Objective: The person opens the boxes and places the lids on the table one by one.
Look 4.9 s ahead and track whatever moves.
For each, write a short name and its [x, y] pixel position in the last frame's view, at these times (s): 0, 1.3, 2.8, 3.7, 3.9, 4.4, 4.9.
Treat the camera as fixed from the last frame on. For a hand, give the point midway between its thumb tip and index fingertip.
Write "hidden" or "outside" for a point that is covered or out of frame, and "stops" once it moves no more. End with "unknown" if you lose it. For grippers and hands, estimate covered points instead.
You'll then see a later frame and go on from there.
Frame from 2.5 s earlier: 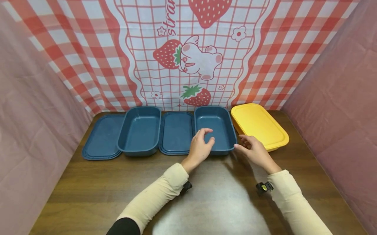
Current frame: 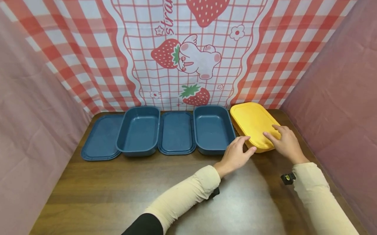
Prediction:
left hand: [256, 142] [255, 148] [256, 147] [252, 148] [251, 148] [250, 151] [249, 151]
right hand: [271, 130] [284, 131] [284, 134] [281, 138] stops

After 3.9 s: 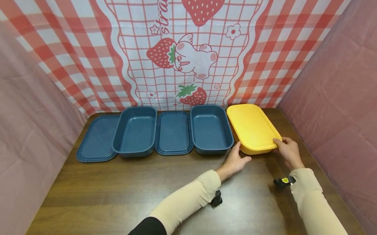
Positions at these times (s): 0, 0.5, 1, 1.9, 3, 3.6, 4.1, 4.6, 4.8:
right hand: [278, 138] [278, 140] [279, 139] [263, 142] [252, 150] stops

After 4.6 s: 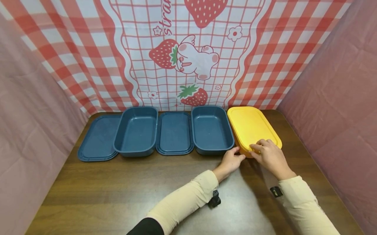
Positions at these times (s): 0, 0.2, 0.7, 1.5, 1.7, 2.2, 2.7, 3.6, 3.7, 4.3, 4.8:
yellow plastic lid: [254, 128] [254, 128] [255, 126] [256, 123] [256, 122] [258, 120] [261, 119] [271, 119] [272, 118] [279, 118] [283, 121]
right hand: [253, 150] [253, 149] [256, 146] [263, 142] [264, 140] [268, 137] [272, 136] [288, 131] [291, 130] [302, 130] [310, 132]

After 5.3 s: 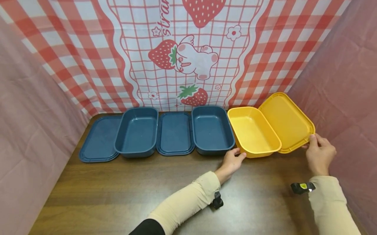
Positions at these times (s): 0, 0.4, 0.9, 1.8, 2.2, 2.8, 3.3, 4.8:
yellow plastic lid: [286, 123] [287, 125] [287, 127] [288, 129] [288, 128] [287, 130] [286, 130] [284, 134]
right hand: [313, 134] [314, 135] [313, 137] [313, 141] [314, 142] [313, 144] [311, 146] [315, 154]

